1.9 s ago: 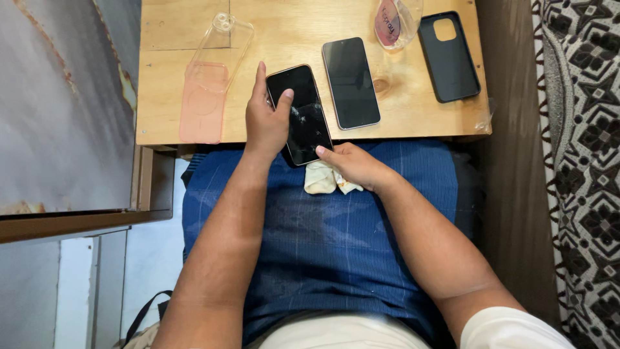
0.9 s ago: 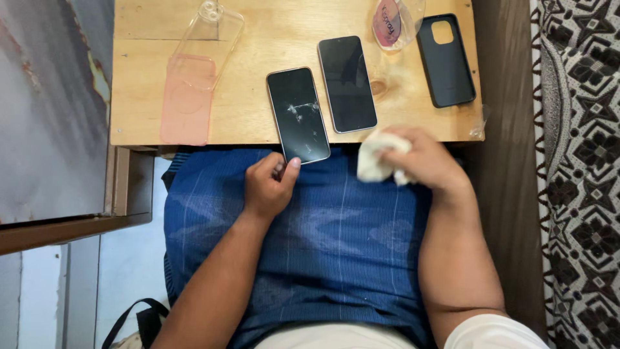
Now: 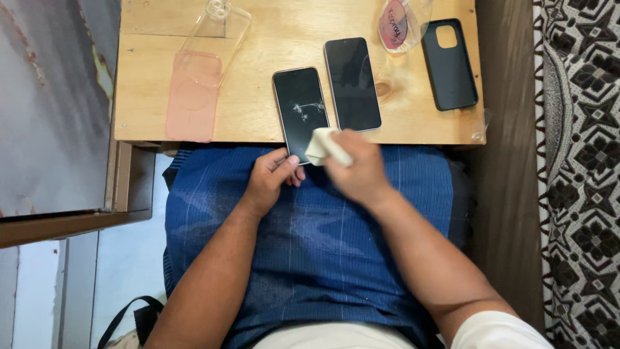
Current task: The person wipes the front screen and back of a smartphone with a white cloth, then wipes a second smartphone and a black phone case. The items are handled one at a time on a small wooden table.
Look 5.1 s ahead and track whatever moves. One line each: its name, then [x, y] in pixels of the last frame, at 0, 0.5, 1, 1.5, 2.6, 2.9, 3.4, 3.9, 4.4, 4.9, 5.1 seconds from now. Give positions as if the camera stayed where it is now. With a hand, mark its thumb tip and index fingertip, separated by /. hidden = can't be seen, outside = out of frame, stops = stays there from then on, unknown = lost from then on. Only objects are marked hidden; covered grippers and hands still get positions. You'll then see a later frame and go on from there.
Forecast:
light blue smartphone: [302, 114] [301, 115] [301, 115] [301, 114] [300, 113] [302, 115] [299, 115] [301, 123] [303, 139] [315, 143] [317, 132]
amber transparent phone case: [302, 114] [301, 115] [301, 115] [301, 114] [300, 113] [302, 115] [299, 115] [301, 123] [303, 139] [315, 143] [317, 132]
white cloth: [326, 147] [317, 145] [305, 150] [311, 151] [310, 163] [343, 183] [336, 192] [329, 198] [333, 180] [331, 116] [298, 147]
left hand: [292, 157]/[301, 168] [286, 154]/[296, 160] [282, 149]/[295, 162] [293, 158]/[300, 161] [301, 170]/[306, 158] [302, 167]/[307, 166] [295, 154]/[301, 168] [297, 163]/[304, 170] [303, 180]/[308, 167] [307, 182]/[312, 171] [307, 183]/[312, 167]
right hand: [327, 159]/[325, 144] [305, 157]/[310, 143] [303, 163]/[305, 148] [307, 160]/[306, 147] [313, 172]/[303, 164] [343, 187]/[332, 179] [331, 192]/[324, 192] [325, 202]/[319, 194] [328, 185]/[321, 184] [328, 139]/[327, 119] [304, 163]/[295, 145]

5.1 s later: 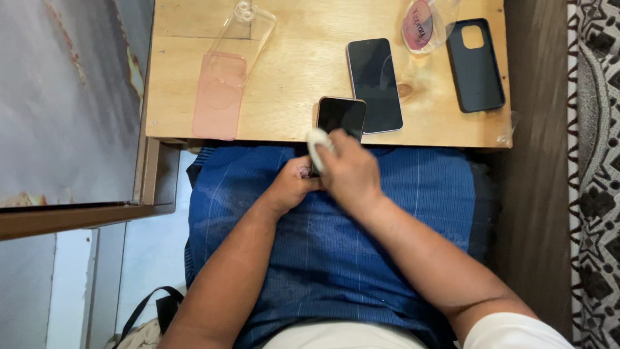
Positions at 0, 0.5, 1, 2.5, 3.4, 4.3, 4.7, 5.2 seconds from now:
light blue smartphone: [337, 134] [326, 130] [328, 133] [357, 151] [331, 176] [330, 178] stops
amber transparent phone case: [337, 134] [322, 130] [323, 130] [371, 162] [338, 175] [339, 176] [336, 179] [341, 182]
white cloth: [320, 147] [321, 141] [335, 135] [382, 177] [359, 179] [361, 160] stops
left hand: [326, 184]/[332, 168] [322, 174]/[327, 160] [324, 173]/[328, 155] [334, 195]/[323, 156] [316, 154]/[317, 139] [322, 156]/[318, 137] [320, 162]/[318, 142] [324, 177]/[319, 150]
right hand: [325, 163]/[317, 146] [328, 158]/[321, 139] [341, 157]/[335, 135] [375, 143]/[363, 132] [337, 163]/[331, 152] [341, 153]/[350, 142] [340, 157]/[344, 140] [342, 172]/[341, 148]

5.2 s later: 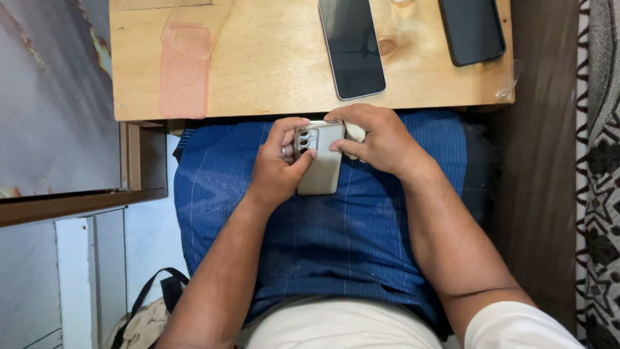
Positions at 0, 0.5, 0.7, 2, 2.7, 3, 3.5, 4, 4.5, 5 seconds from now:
light blue smartphone: [320, 158] [321, 161] [324, 162] [304, 156] [271, 38] [274, 49] [300, 64] [291, 59] [299, 73] [290, 64]
amber transparent phone case: [320, 159] [324, 162] [327, 163] [460, 39] [457, 45] stops
white cloth: [355, 136] [354, 137] [355, 139] [481, 98] [491, 98] [446, 75] [306, 57] [295, 73] [302, 71] [281, 91]
left hand: [314, 152]/[307, 123] [319, 153]/[313, 131] [320, 155]/[315, 136] [279, 133]/[307, 122] [226, 11]/outside [235, 26]/[283, 11] [266, 30]/[314, 37] [278, 60]/[299, 32] [282, 65]/[306, 45] [272, 46]/[301, 36]
right hand: [333, 147]/[330, 119] [334, 149]/[343, 123] [337, 150]/[346, 125] [523, 59]/[499, 70] [522, 75]/[538, 77] [433, 87]/[492, 50] [311, 89]/[307, 68] [284, 128]/[278, 94] [285, 132]/[282, 89] [287, 127]/[278, 110]

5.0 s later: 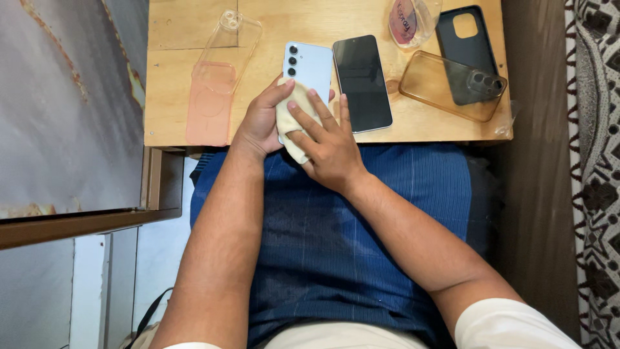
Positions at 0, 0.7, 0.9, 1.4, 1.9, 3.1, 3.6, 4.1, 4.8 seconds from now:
amber transparent phone case: [451, 86] [451, 86] [451, 86] [451, 86] [451, 86] [451, 86] [447, 84] [448, 81] [429, 81]
white cloth: [294, 118] [288, 134] [292, 129] [295, 114] [303, 115] [312, 141] [319, 196] [327, 196] [332, 197]
left hand: [290, 80]/[314, 72] [285, 78]/[316, 71] [288, 83]/[315, 72] [285, 77]/[315, 72] [282, 77]/[291, 78] [317, 142]/[309, 111] [314, 175]/[324, 163] [321, 178]/[331, 164] [329, 179]/[338, 168]
right hand: [298, 150]/[291, 135] [293, 148]/[299, 150] [297, 147]/[296, 139] [301, 142]/[295, 129] [310, 139]/[303, 132] [311, 152]/[308, 132] [435, 110]/[462, 60] [428, 104]/[470, 63] [409, 89]/[422, 74]

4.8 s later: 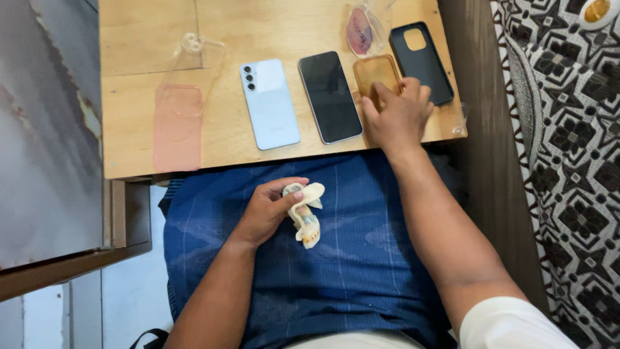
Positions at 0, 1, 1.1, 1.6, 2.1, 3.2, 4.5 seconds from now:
white cloth: [305, 212] [303, 213] [304, 212] [302, 210] [321, 214] [317, 174] [298, 138]
black phone case: [421, 64] [417, 64] [417, 64] [374, 76] [277, 161] [268, 170] [294, 179]
left hand: [300, 195]/[308, 183] [298, 194]/[305, 183] [299, 194]/[306, 183] [295, 192]/[303, 179] [270, 186]/[292, 175] [273, 182]/[282, 141] [276, 174]/[307, 189]
right hand: [366, 102]/[377, 88] [395, 80]/[417, 54] [402, 88]/[431, 59] [377, 110]/[410, 71] [314, 162]/[313, 145] [306, 177]/[305, 157] [304, 157]/[289, 128]

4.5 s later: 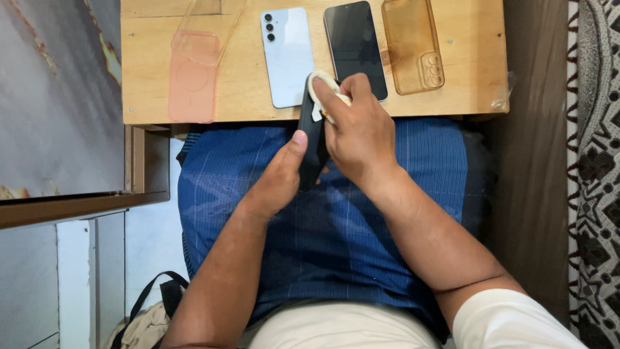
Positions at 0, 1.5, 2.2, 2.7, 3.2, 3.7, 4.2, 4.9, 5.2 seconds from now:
white cloth: [324, 94] [316, 112] [324, 115] [329, 113] [318, 132] [319, 154] [337, 148] [333, 124] [335, 127]
black phone case: [313, 133] [279, 104] [308, 120] [276, 107] [273, 97] [282, 89] [276, 87] [289, 85] [291, 83]
left hand: [297, 133]/[329, 152] [249, 110]/[301, 96] [275, 117]/[317, 114] [244, 105]/[294, 95] [253, 110]/[275, 78] [257, 115]/[248, 59] [259, 115]/[236, 59] [279, 118]/[249, 65] [284, 113]/[248, 65]
right hand: [328, 116]/[314, 81] [323, 133]/[303, 107] [327, 140]/[310, 106] [326, 142]/[312, 115] [323, 136]/[316, 116] [309, 151]/[305, 135] [325, 136]/[326, 128] [319, 136]/[317, 123] [305, 142]/[304, 131]

